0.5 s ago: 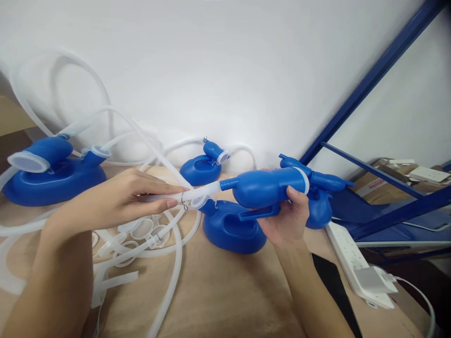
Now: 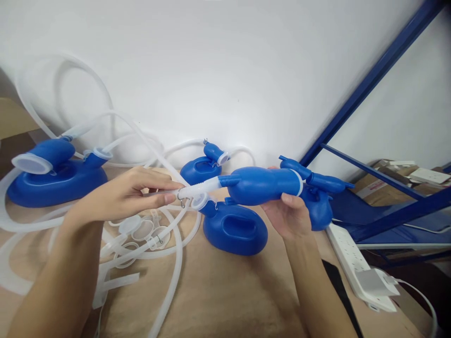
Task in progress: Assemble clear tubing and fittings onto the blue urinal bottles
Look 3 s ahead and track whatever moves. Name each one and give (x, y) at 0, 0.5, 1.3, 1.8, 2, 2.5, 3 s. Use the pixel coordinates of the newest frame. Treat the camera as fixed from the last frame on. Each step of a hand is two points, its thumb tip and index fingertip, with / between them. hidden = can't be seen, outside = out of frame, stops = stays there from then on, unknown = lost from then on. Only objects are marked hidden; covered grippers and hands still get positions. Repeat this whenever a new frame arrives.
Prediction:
blue urinal funnel with white rim: (262, 186) (267, 199) (276, 215) (272, 218) (273, 223) (279, 229) (285, 236)
clear corrugated tube: (79, 124) (75, 124) (67, 123) (67, 130) (70, 130) (76, 134) (81, 135)
right hand: (278, 187)/(265, 171) (278, 189)/(273, 187) (279, 205)/(284, 202) (281, 207)/(283, 203) (282, 213)/(284, 207) (285, 222)/(289, 215) (278, 235)/(285, 241)

